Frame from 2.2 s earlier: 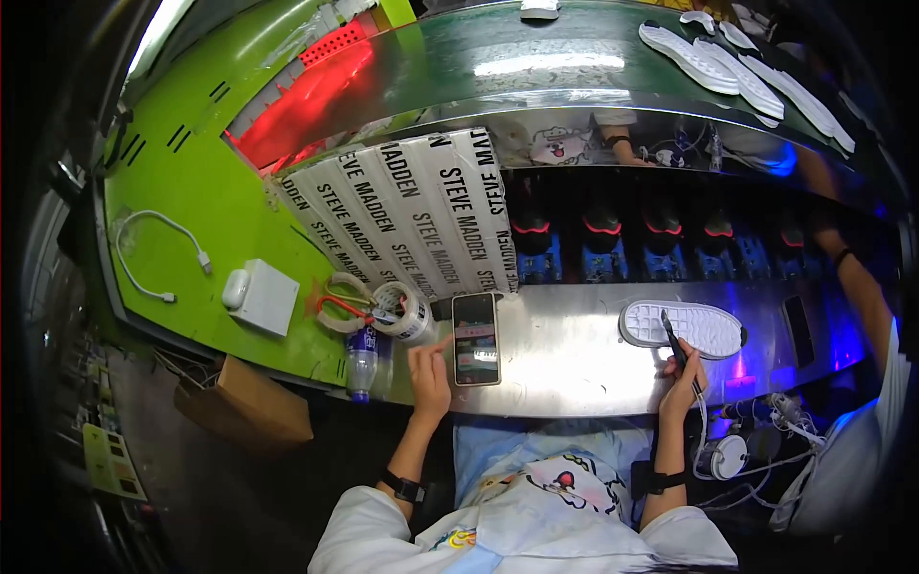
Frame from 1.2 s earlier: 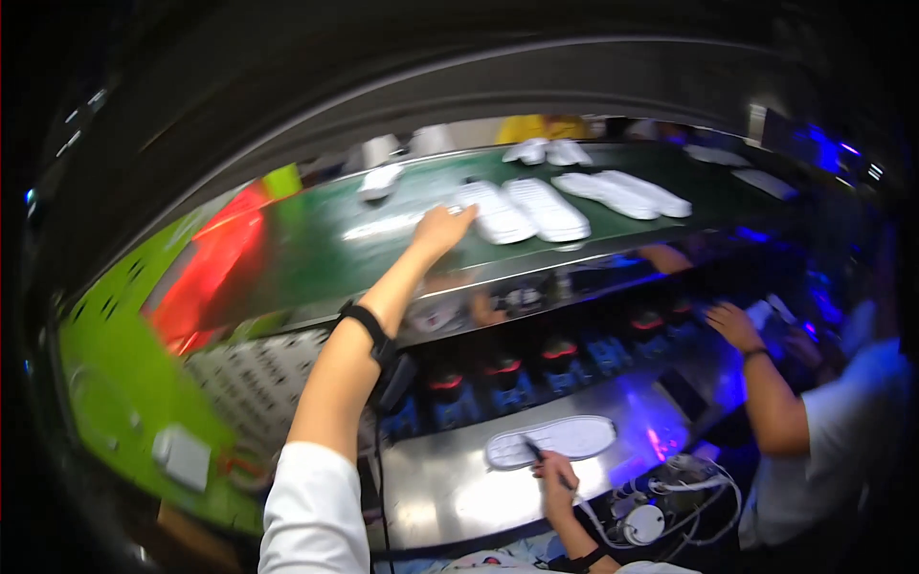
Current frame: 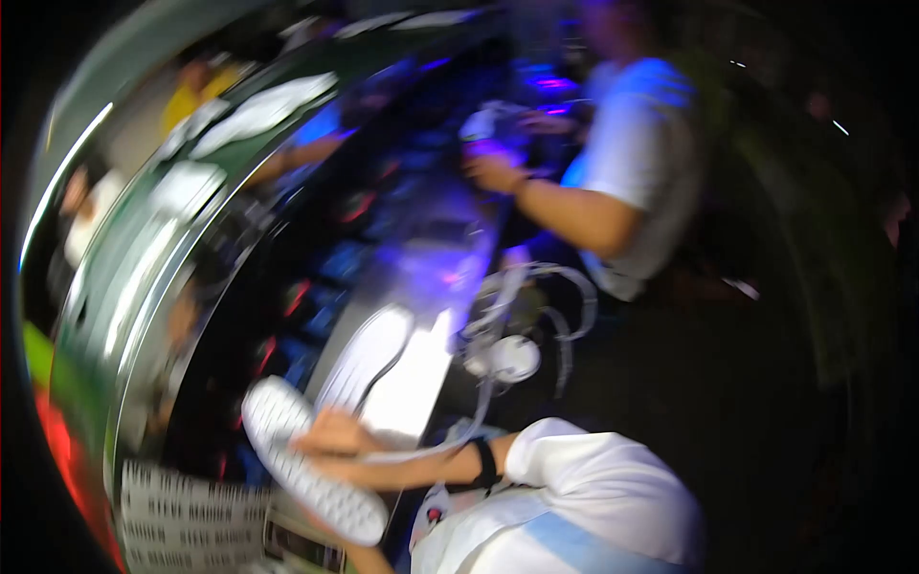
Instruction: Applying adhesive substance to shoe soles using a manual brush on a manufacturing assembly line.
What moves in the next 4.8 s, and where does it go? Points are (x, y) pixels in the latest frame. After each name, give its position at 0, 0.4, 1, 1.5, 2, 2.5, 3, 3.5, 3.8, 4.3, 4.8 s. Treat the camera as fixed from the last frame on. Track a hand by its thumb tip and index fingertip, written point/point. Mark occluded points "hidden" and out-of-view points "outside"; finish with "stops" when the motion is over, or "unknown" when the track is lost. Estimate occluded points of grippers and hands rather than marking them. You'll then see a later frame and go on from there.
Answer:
black glue brush with hose: hidden (368, 535) (364, 502) (344, 449) (340, 488) (365, 498) (379, 497) (382, 465) (391, 435) (342, 467) (357, 389)
white shoe sole: (313, 459) (273, 462) (337, 453) (309, 453) (294, 460) (279, 453) (324, 447) (322, 471) (307, 478) (259, 449) hidden
white shoe sole: (187, 191) (187, 191) (187, 191) (187, 191) (187, 191) (187, 191) (187, 191) (187, 191) (187, 191) (187, 191) (149, 240)
left hand: (373, 426)/(409, 401) (285, 483)/(294, 448) (323, 447)/(346, 435) (286, 473)/(311, 432) (282, 482)/(298, 433) (270, 470)/(298, 426) (305, 448)/(339, 431) (314, 460)/(324, 438) (295, 453)/(322, 450) (227, 460)/(261, 426) (145, 243)/(143, 273)
right hand: (321, 467)/(303, 453) (359, 525)/(338, 525) (376, 510)/(353, 511) (353, 459)/(334, 454) (339, 492)/(319, 487) (350, 508)/(345, 509) (374, 509)/(370, 511) (371, 472)/(373, 477) (385, 446)/(385, 452) (355, 434)/(354, 446) (367, 402)/(352, 385)

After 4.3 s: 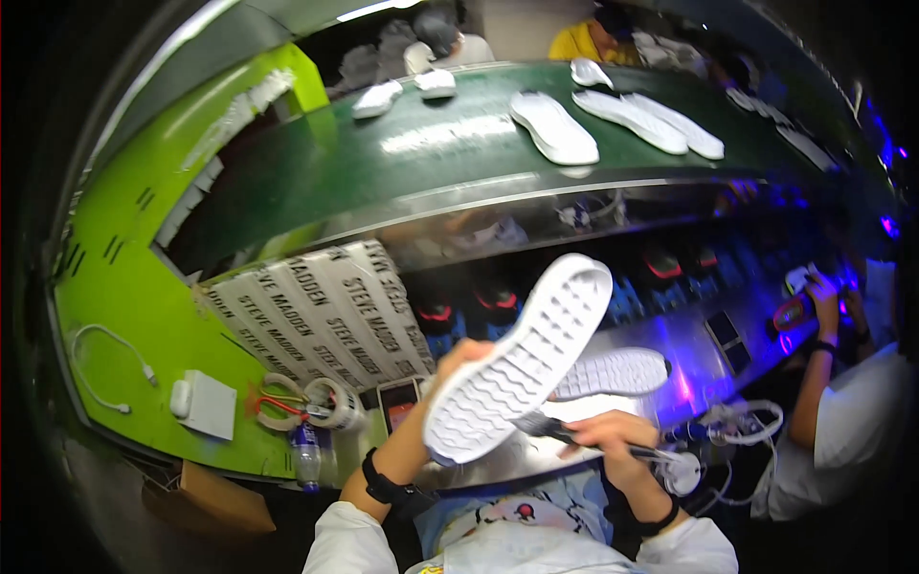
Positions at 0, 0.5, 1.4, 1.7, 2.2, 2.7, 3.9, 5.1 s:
black glue brush with hose: (566, 433) (627, 395) (549, 395) (555, 393) (549, 389) (494, 485) (497, 457) (575, 451)
white shoe sole: (520, 359) (261, 206) stops
white shoe sole: (554, 128) (551, 123) (513, 420) (518, 418) (507, 404) (498, 370) (503, 379) (545, 415)
left hand: (482, 337)/(531, 343) (546, 122)/(517, 137) (415, 457)/(405, 440) (410, 456)/(403, 443) (472, 406)/(510, 396) (468, 385)/(515, 381) (480, 390)/(516, 364) (545, 387)/(557, 399)
right hand: (610, 425)/(590, 429) (622, 409)/(628, 390) (555, 400)/(549, 385) (562, 400)/(558, 382) (553, 398)/(551, 379) (494, 490)/(482, 479) (504, 446)/(494, 432) (559, 458)/(553, 456)

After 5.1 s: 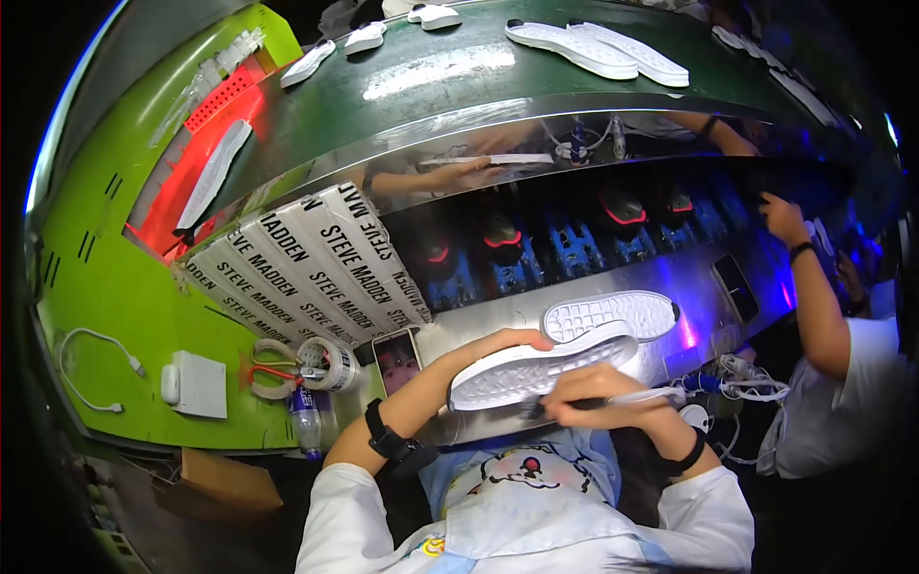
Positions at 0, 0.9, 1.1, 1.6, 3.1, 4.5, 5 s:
black glue brush with hose: (577, 405) (596, 400) (631, 368) (651, 331) (513, 426) (555, 398) (576, 406)
white shoe sole: (543, 367) (514, 311) (389, 199) (233, 146) stops
white shoe sole: (573, 49) (573, 49) (573, 49) (543, 45) (532, 345) (503, 311) (563, 356)
left hand: (541, 336)/(555, 348) (467, 301)/(544, 288) (357, 187)/(437, 162) (538, 47)/(514, 55) (489, 325)/(530, 335) (471, 310)/(528, 302) (548, 327)/(573, 346)
right hand: (560, 413)/(554, 411) (610, 423)/(589, 409) (673, 357)/(638, 364) (639, 346)/(644, 319) (510, 438)/(490, 425) (514, 414)/(507, 419) (547, 416)/(540, 412)

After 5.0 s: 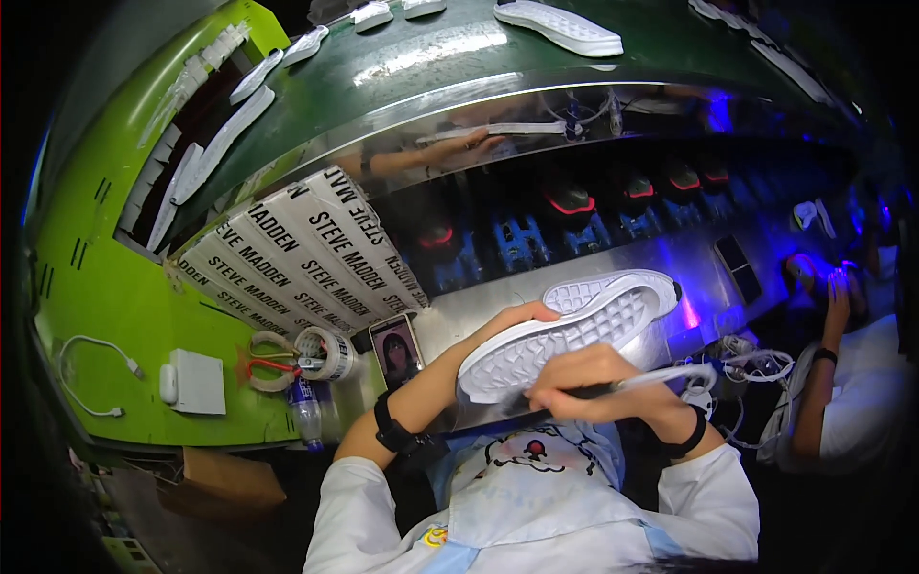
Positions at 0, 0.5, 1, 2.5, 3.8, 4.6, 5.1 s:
black glue brush with hose: (577, 393) (629, 349) (628, 345) (495, 428) (501, 398) (563, 397) (612, 387)
white shoe sole: (563, 342) (522, 348) (309, 145) (214, 161) stops
white shoe sole: (561, 27) (561, 27) (561, 27) (487, 311) (505, 316) (546, 313) (537, 349)
left hand: (548, 312)/(574, 331) (523, 327)/(548, 344) (303, 171)/(340, 141) (455, 334)/(497, 317) (471, 331)/(520, 304) (508, 297)/(557, 306) (541, 317)/(554, 340)
right hand: (548, 404)/(541, 399) (619, 344)/(609, 354) (675, 356)/(629, 350) (495, 420)/(482, 408) (497, 396)/(488, 388) (540, 411)/(535, 408) (591, 402)/(581, 400)

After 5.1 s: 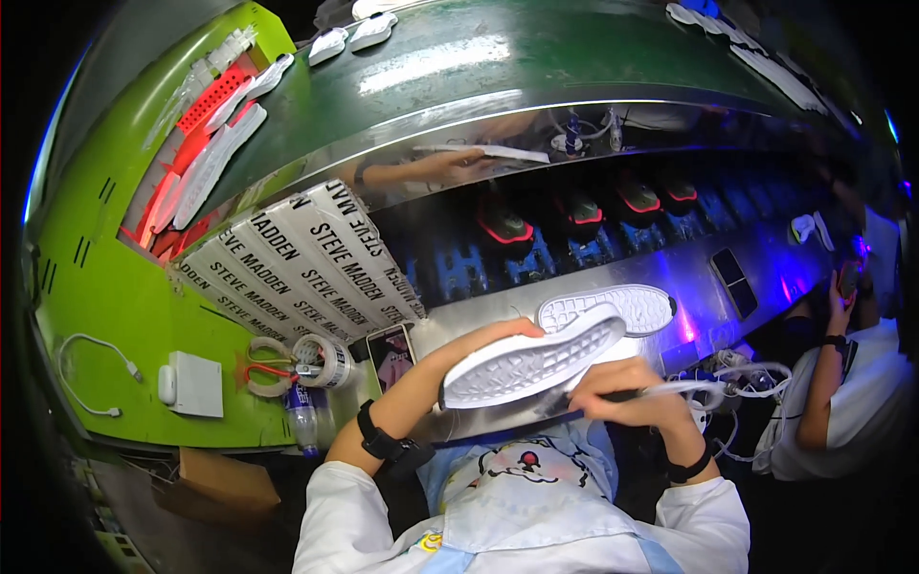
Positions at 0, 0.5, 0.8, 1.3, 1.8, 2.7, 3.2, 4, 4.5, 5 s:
black glue brush with hose: (606, 397) (578, 411) (605, 388) (621, 326) (607, 329) (605, 334) (611, 335) (603, 303) (602, 314) (590, 338)
white shoe sole: (533, 359) (519, 314) (223, 166) stops
left hand: (537, 327)/(549, 349) (490, 317)/(539, 312) (287, 168)/(321, 135) (369, 379)/(361, 359) (354, 359)/(359, 338) (379, 420)/(380, 408) (363, 366)/(368, 343) (373, 381)/(369, 374) (384, 376)/(382, 365) (349, 386)/(372, 385)
right hand: (584, 411)/(575, 409) (565, 416)/(557, 403) (625, 381)/(603, 378) (640, 334)/(620, 319) (619, 334)/(606, 322) (628, 334)/(609, 323) (633, 338)/(613, 327) (630, 320)/(611, 318) (615, 321)/(602, 313) (603, 333)/(586, 328)

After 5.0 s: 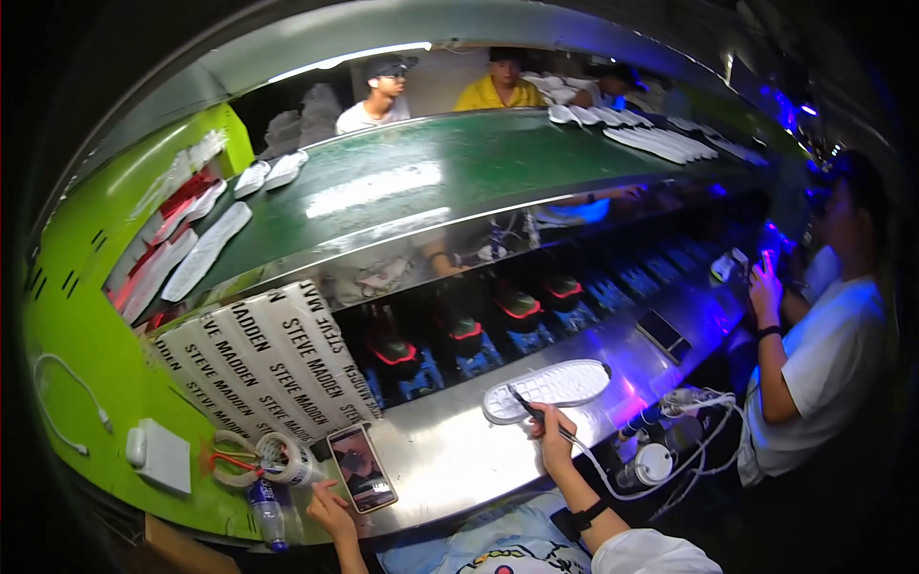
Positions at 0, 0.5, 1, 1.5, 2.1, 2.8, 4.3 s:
left hand: (314, 483)/(337, 485) (317, 486)/(334, 480) (340, 477)/(349, 474) outside outside outside (324, 467)/(322, 462)

